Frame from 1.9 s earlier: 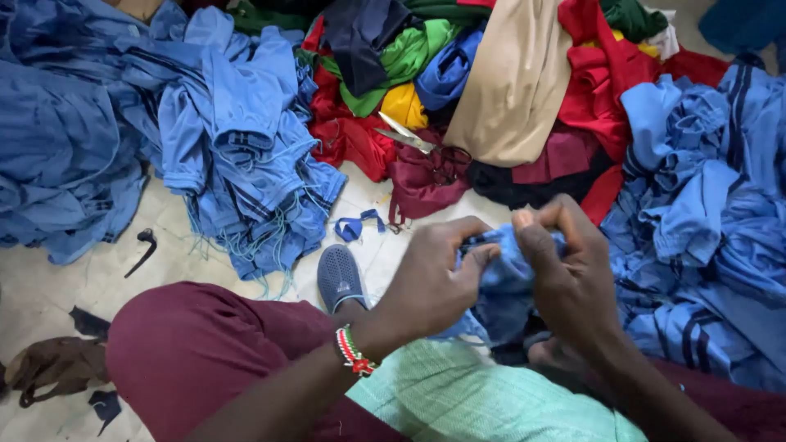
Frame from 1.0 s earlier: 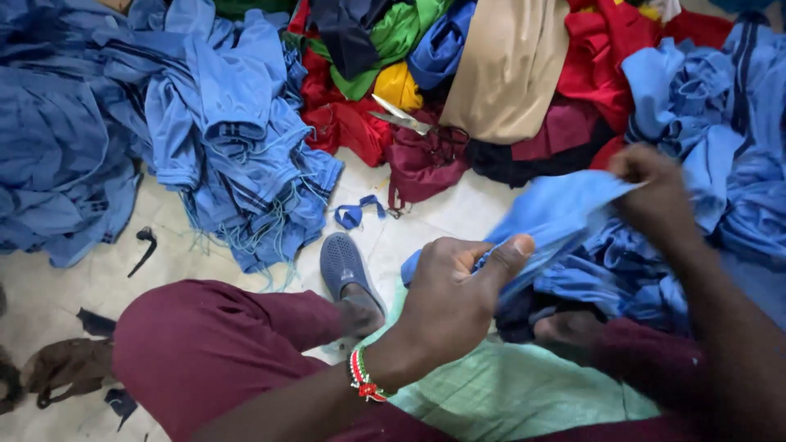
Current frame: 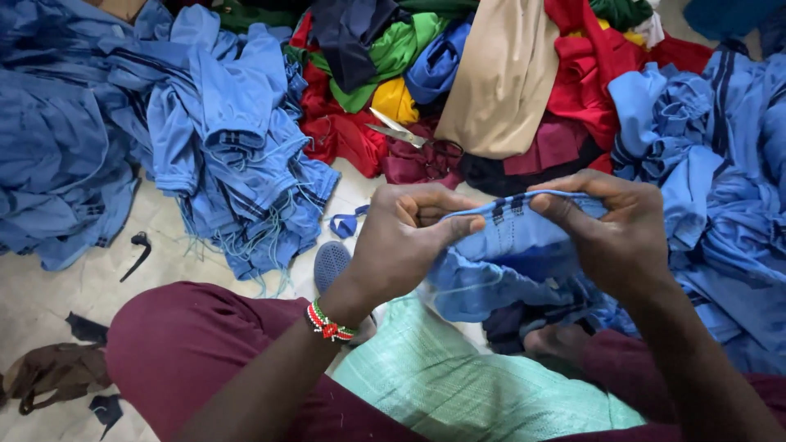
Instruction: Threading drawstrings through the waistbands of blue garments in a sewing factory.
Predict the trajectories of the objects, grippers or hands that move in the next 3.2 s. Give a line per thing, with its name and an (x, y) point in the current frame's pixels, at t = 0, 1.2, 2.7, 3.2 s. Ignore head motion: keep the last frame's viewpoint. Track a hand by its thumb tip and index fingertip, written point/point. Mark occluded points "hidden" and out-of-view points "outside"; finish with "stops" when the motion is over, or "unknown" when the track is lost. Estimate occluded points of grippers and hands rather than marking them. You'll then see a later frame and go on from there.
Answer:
blue track pants with navy stripes: (506, 252) (502, 258) (481, 272) (459, 253)
light blue drawstring cord: hidden hidden (370, 288) (367, 259)
left hand: (486, 225)/(485, 209) (494, 222)/(485, 231) (466, 216)/(466, 181) (436, 164)/(465, 212)
right hand: (532, 200)/(535, 193) (548, 197)/(549, 205) (496, 210)/(499, 233) (516, 188)/(490, 187)

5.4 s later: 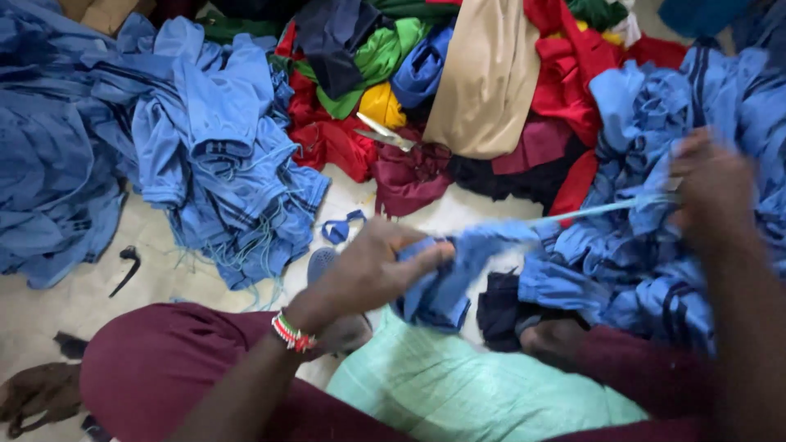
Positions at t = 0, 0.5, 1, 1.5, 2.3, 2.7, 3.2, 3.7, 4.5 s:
blue track pants with navy stripes: (452, 273) (407, 243) (436, 207) (501, 220) (441, 238) (473, 261) (466, 265) (456, 254) (456, 254)
metal scissors: (404, 144) (404, 144) (404, 144) (404, 144) (404, 144) (404, 144) (404, 144) (399, 131) (374, 263)
long metal threading needle: hidden (722, 139) (517, 200) hidden hidden hidden (525, 176) hidden hidden
light blue drawstring cord: (596, 210) (564, 152) (355, 126) (455, 199) (410, 237) (391, 243) (428, 231) (395, 211) (357, 229)
left hand: (454, 251)/(408, 281) (403, 198)/(404, 189) (476, 243)/(493, 206) (434, 198)/(430, 208) (375, 185)/(378, 189) (378, 173)/(373, 177) (439, 192)/(442, 202) (379, 217)/(384, 224) (339, 242)/(342, 249)
right hand: (669, 191)/(669, 162) (693, 136)/(690, 152) (477, 211)/(516, 206) (573, 182)/(599, 171) (504, 279)/(508, 280) (549, 337)/(562, 338) (505, 214)/(517, 199) (417, 150)/(429, 149) (385, 265)/(402, 286)

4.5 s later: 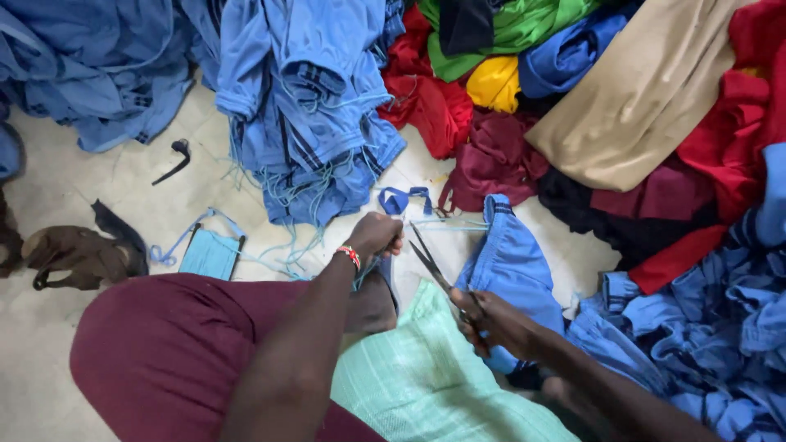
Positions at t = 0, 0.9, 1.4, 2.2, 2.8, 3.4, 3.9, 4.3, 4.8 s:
blue track pants with navy stripes: (513, 276) (513, 276) (513, 276) (551, 4) (322, 24) stops
metal scissors: (442, 282) (484, 120) stops
long metal threading needle: hidden hidden hidden (530, 273) (575, 250) outside hidden hidden hidden
light blue drawstring cord: (424, 223) (348, 272) (393, 255) (428, 278) (501, 269) (641, 354) (684, 252) (482, 309) (621, 380)
left hand: (400, 230)/(400, 238) (450, 248)/(456, 256) (523, 248)/(522, 247) outside (557, 230)/(558, 207) (624, 319)/(651, 284) (442, 190)/(449, 190) (451, 312)/(461, 294) (477, 319)/(484, 291)
right hand: (452, 288)/(459, 315) (492, 157)/(510, 145) (497, 253)/(515, 261) (502, 275)/(517, 285) (597, 244)/(610, 261) outside outside outside outside

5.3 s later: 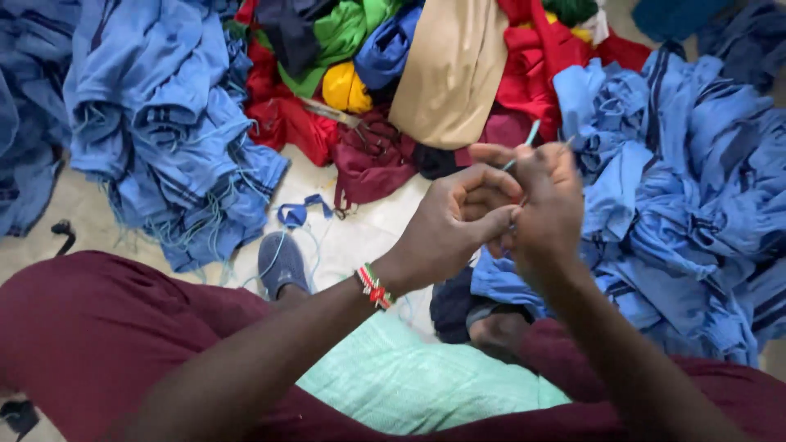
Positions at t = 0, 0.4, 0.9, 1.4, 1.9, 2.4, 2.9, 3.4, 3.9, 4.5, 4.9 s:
long metal threading needle: (513, 225) (470, 185) (434, 187) (434, 219) (433, 217) (426, 227) (418, 236) (445, 207) (464, 199) (500, 177) (526, 160)
light blue drawstring cord: (526, 145) (488, 181) (461, 167) (454, 169) (450, 176) (449, 182) (455, 181) (469, 186) (531, 198) (487, 270) (489, 266)
left hand: (519, 215)/(516, 196) (455, 182)/(459, 168) (437, 184)/(433, 167) (442, 184)/(446, 184) (437, 186)/(442, 188) (445, 195)/(446, 190) (450, 198)/(454, 188) (454, 206)/(465, 186) (470, 200)/(480, 199) (692, 190)/(689, 164) outside/(779, 132)
right hand: (517, 146)/(524, 160) (494, 154)/(492, 158) (469, 168)/(464, 155) (465, 171)/(456, 179) (456, 179)/(448, 188) (451, 189)/(447, 180) (454, 192)/(460, 194) (490, 170)/(486, 173) (587, 169)/(586, 158) (534, 239)/(531, 257) (502, 254)/(504, 261)

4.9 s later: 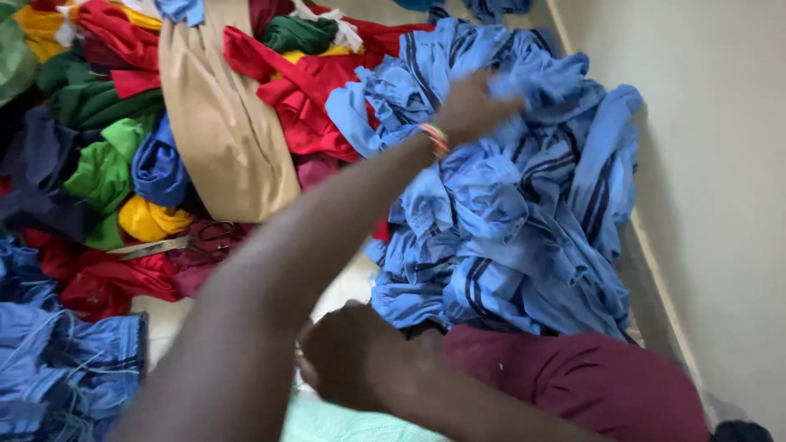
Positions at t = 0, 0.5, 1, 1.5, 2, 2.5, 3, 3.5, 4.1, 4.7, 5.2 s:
blue track pants with navy stripes: (540, 88) outside outside outside (110, 428) outside outside outside outside outside outside
long metal threading needle: (231, 296) (243, 262) (94, 273) (82, 330) (57, 260) (82, 304) (106, 397) (108, 422) (84, 434) outside hidden
light blue drawstring cord: (273, 409) (250, 423) (140, 402) (134, 380) outside (146, 357) outside outside outside outside outside
left hand: (516, 104)/(501, 87) outside outside outside outside/(40, 384) outside outside outside outside outside outside/(22, 432)
right hand: (314, 357)/(325, 359) (276, 306)/(297, 303) (84, 372)/(125, 322) (78, 414)/(119, 377) (107, 351)/(146, 334) (107, 393)/(140, 360) (121, 398)/(206, 412) (136, 421)/(205, 419) outside outside/(21, 429) outside/(61, 404)

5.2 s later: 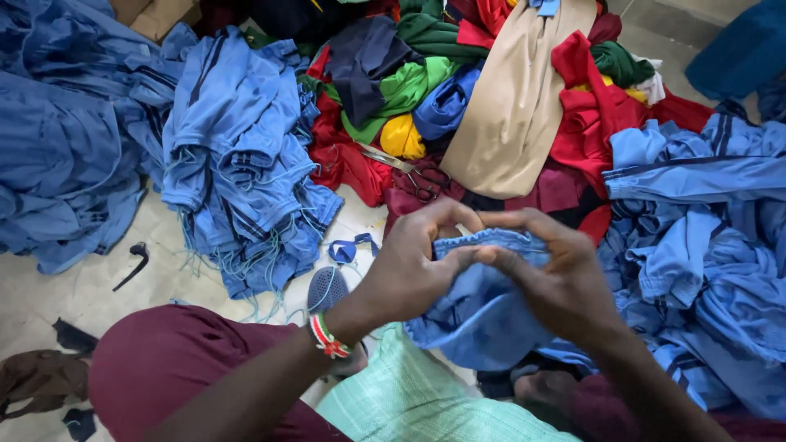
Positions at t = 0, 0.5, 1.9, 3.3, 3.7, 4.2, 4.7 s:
blue track pants with navy stripes: (485, 301) (478, 295) (485, 268) (500, 295) (517, 293) (506, 263) (521, 277)
light blue drawstring cord: (325, 289) (320, 288) (367, 320) (321, 288) (348, 283) (317, 290) (315, 285)
left hand: (470, 246)/(486, 229) (478, 238)/(487, 226) (483, 226)/(481, 218) (499, 251)/(496, 252) (531, 265)/(499, 273) (486, 236)/(470, 256) (495, 251)/(445, 285)
right hand: (481, 247)/(485, 226) (471, 251)/(489, 203) (514, 227)/(535, 242) (523, 234)/(534, 247) (558, 222)/(504, 252) (607, 224)/(602, 240) (583, 250)/(591, 203)

